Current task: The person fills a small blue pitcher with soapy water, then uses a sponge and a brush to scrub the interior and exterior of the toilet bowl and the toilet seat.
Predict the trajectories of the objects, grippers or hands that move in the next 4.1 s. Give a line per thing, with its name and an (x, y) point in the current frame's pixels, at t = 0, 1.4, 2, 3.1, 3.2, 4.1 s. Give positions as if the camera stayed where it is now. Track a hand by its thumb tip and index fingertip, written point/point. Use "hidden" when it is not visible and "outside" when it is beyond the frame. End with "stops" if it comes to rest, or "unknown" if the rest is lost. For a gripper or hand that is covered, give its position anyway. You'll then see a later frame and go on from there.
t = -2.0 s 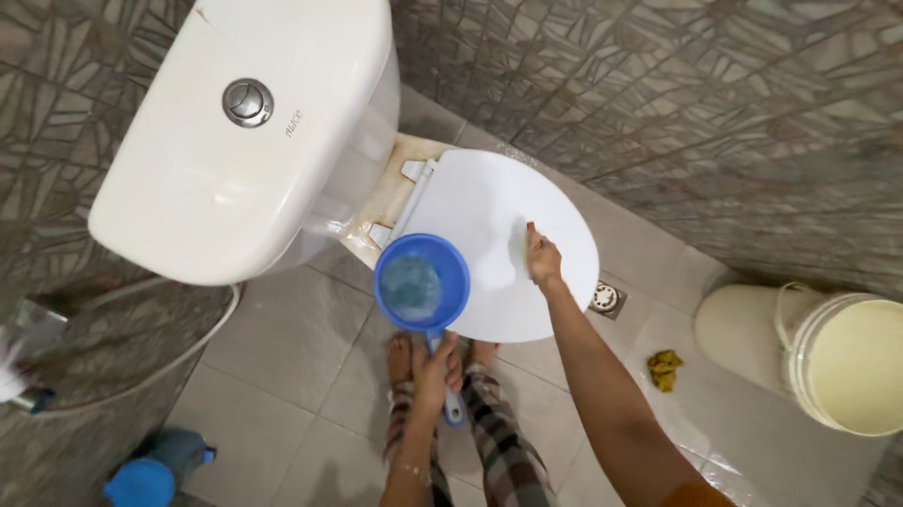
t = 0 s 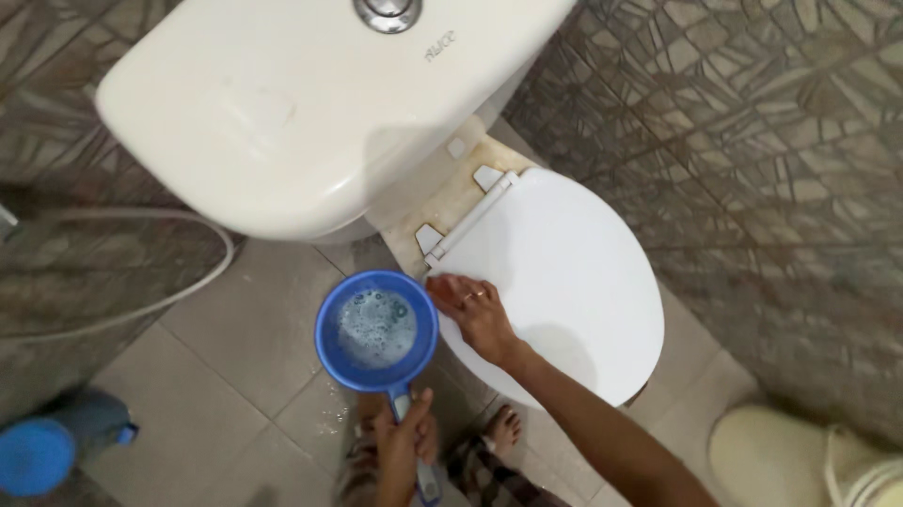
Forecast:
blue plastic pitcher with handle: (377, 334) (350, 299) (387, 309) (451, 306) (449, 307) (393, 323)
orange sponge: (447, 292) (479, 199) (606, 272) (638, 403) (545, 379) (523, 313)
left hand: (426, 397)/(417, 403) (382, 375)/(379, 362) (401, 393)/(398, 380) (439, 389)/(435, 372) (442, 392)/(438, 374) (424, 385)/(414, 385)
right hand: (467, 275)/(454, 270) (485, 227)/(465, 195) (596, 272)/(597, 259) (615, 406)/(635, 385) (541, 397)/(548, 365) (444, 295)/(446, 291)

